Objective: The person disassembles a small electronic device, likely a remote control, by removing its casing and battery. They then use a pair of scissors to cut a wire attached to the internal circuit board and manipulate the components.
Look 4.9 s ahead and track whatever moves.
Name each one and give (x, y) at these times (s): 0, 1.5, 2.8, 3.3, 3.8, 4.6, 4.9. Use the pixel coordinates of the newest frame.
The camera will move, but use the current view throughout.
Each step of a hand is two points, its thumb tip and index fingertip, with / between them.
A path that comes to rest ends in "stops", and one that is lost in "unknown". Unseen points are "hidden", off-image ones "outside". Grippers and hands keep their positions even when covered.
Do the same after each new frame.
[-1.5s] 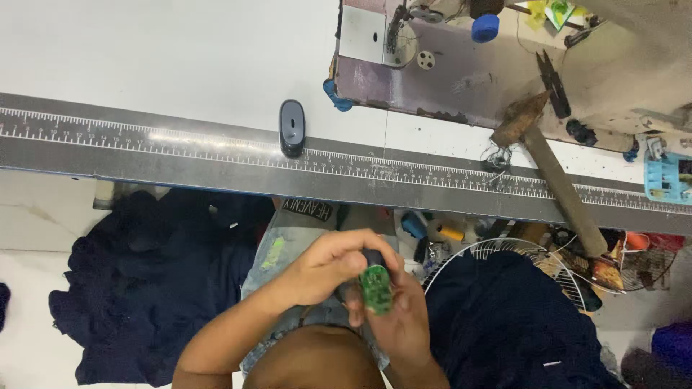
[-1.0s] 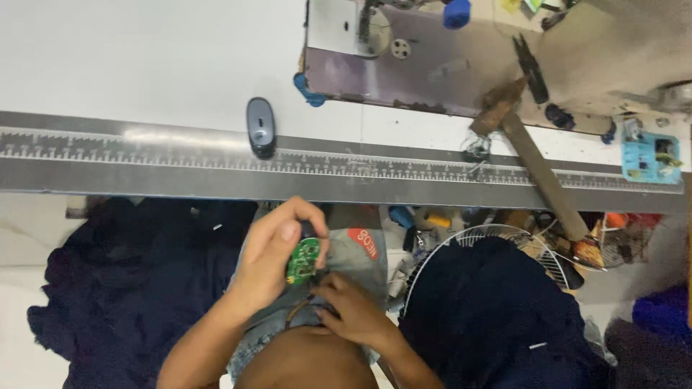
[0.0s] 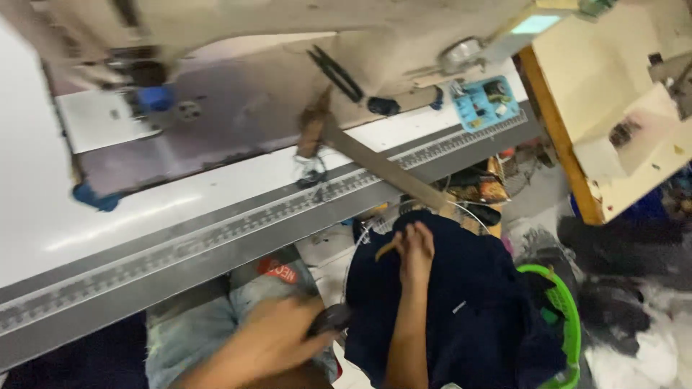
small black device with green circuit board: (330, 320) (284, 334) (195, 278) (187, 270) (189, 273) (174, 267) (163, 262)
black thread snips: (335, 73) (366, 105) hidden hidden hidden hidden hidden
left hand: (333, 336)/(321, 317) (307, 341)/(317, 328) (230, 270)/(219, 249) (215, 254)/(217, 248) (222, 262)/(216, 248) (202, 253)/(198, 247) (187, 253)/(190, 244)
right hand: (410, 228)/(416, 224) (397, 122)/(398, 120) (456, 310)/(496, 312) (454, 311)/(495, 312) (457, 314)/(498, 315) (456, 310)/(498, 312) (454, 307)/(496, 310)

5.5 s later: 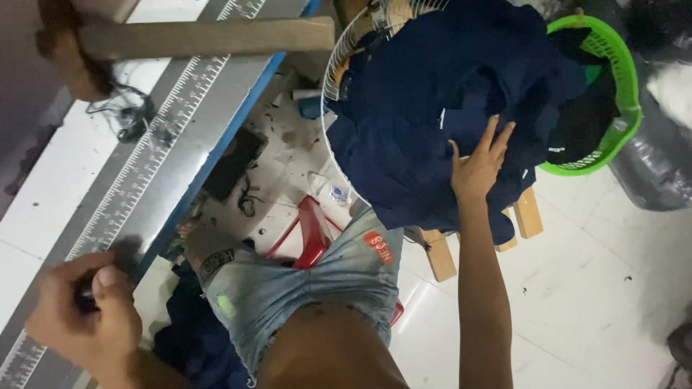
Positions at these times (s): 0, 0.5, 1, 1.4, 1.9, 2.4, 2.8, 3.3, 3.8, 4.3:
small black device with green circuit board: (88, 294) (95, 291) (108, 280) (106, 282) (48, 336) (36, 356) (59, 327) (90, 279) (89, 280) (96, 322)
left hand: (103, 263)/(110, 257) (100, 280)/(123, 256) (117, 263)/(134, 251) (113, 266)/(136, 247) outside/(26, 283) outside/(17, 316) (21, 351)/(41, 290) (118, 289)/(65, 272) (105, 282)/(71, 273) (85, 326)/(79, 294)
right hand: (451, 138)/(497, 116) (455, 140)/(500, 115) (458, 140)/(502, 114) (457, 139)/(501, 115) (466, 141)/(509, 107) (465, 146)/(511, 113) (468, 145)/(511, 114) (468, 146)/(512, 114) (468, 148)/(513, 115) (460, 161)/(511, 136)

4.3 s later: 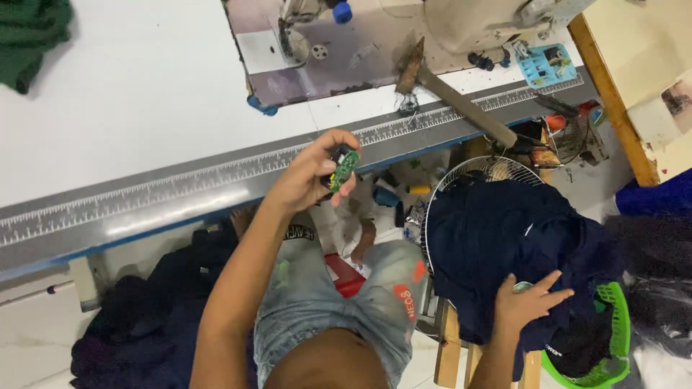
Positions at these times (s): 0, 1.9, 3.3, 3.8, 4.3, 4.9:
small black device with green circuit board: (343, 170) (173, 301) (255, 19) (286, 154) (328, 172) (324, 156)
small scissors with silver blades: hidden hidden hidden (359, 225) (371, 200) (362, 174)
left hand: (339, 167)/(355, 150) (188, 319)/(199, 271) (235, 31)/(253, 12) (275, 161)/(288, 119) (316, 182)/(305, 151) (313, 176)/(293, 151)
right hand: (512, 277)/(560, 276) (337, 209)/(343, 196) (286, 226)/(278, 220) (343, 229)/(356, 228) (340, 191)/(348, 161) (331, 169)/(331, 141)

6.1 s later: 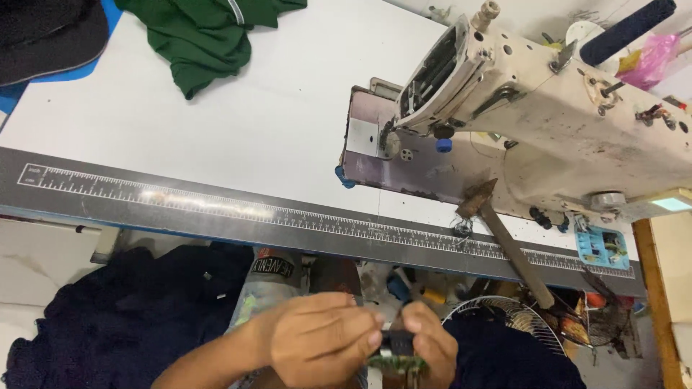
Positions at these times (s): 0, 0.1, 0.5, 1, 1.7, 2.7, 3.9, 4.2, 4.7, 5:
small black device with green circuit board: (396, 352) (397, 365) (391, 303) (387, 298) (384, 303) (382, 302) (381, 307) (378, 313) (375, 336) (377, 335)
small scissors with silver blades: (413, 379) (414, 371) (416, 339) (414, 332) (413, 339) (413, 336) (412, 340) (409, 351) (386, 376) (388, 375)
left hand: (368, 344)/(369, 340) (371, 357)/(374, 353) (375, 319)/(362, 287) (370, 316)/(355, 286) (364, 319)/(355, 288) (363, 313)/(353, 285) (361, 316)/(353, 287) (356, 319)/(354, 292) (345, 338)/(349, 322) (350, 339)/(350, 325)
right hand: (394, 350)/(423, 341) (397, 358)/(424, 352) (390, 314)/(400, 284) (389, 310)/(394, 279) (383, 314)/(395, 286) (382, 313)/(393, 285) (380, 320)/(393, 291) (377, 327)/(397, 300) (394, 353)/(407, 345) (377, 351)/(409, 337)

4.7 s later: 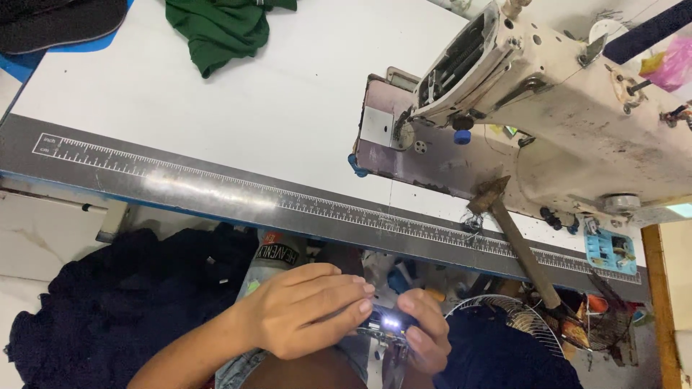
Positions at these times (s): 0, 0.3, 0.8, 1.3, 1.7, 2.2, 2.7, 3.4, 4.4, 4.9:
small black device with green circuit board: (386, 324) (388, 323) (379, 317) (379, 316) (380, 315) (376, 319) (375, 294) (378, 307) (324, 282) (328, 278)
small scissors with silver blades: (394, 365) (396, 364) (399, 356) (400, 356) (401, 356) (398, 357) (402, 329) (399, 346) (368, 292) (370, 288)
left hand: (360, 322)/(365, 308) (364, 324)/(365, 310) (356, 315)/(357, 304) (355, 309)/(354, 303) (352, 307)/(352, 303) (346, 310)/(341, 309) (355, 313)/(352, 278) (358, 318)/(351, 284) (322, 272)/(344, 269) (331, 277)/(351, 270)
right hand: (402, 343)/(416, 335) (385, 340)/(418, 328) (382, 333)/(408, 317) (383, 331)/(406, 314) (383, 333)/(406, 313) (385, 334)/(405, 313) (376, 310)/(392, 284) (376, 318)/(397, 296) (372, 304)/(385, 286) (374, 299)/(387, 286)

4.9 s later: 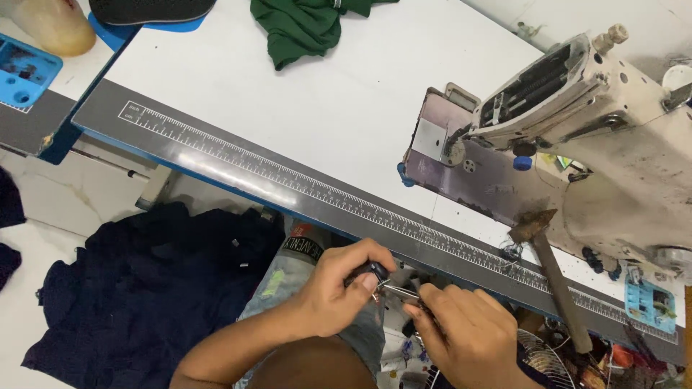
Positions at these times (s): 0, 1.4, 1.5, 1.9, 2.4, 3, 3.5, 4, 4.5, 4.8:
small black device with green circuit board: (370, 276) (344, 290) (353, 287) (392, 259) (394, 280) (393, 285) (393, 292) (390, 268) (353, 232) (376, 203)
small scissors with silver blades: (405, 294) (381, 297) (382, 295) (427, 295) (412, 312) (409, 313) (399, 315) (393, 288) (386, 236) (409, 253)
left hand: (376, 275)/(391, 272) (357, 298)/(340, 310) (367, 294)/(347, 306) (388, 249)/(407, 260) (393, 281)/(408, 279) (389, 288)/(402, 272) (387, 289)/(398, 276) (384, 270)/(393, 254) (372, 216)/(352, 238) (376, 197)/(382, 215)
right hand: (409, 305)/(421, 294) (385, 306)/(403, 297) (390, 304)/(406, 297) (431, 311)/(422, 300) (410, 323)/(391, 304) (408, 320)/(382, 313) (404, 328)/(378, 322) (396, 301)/(400, 272) (398, 240)/(389, 225) (411, 280)/(408, 252)

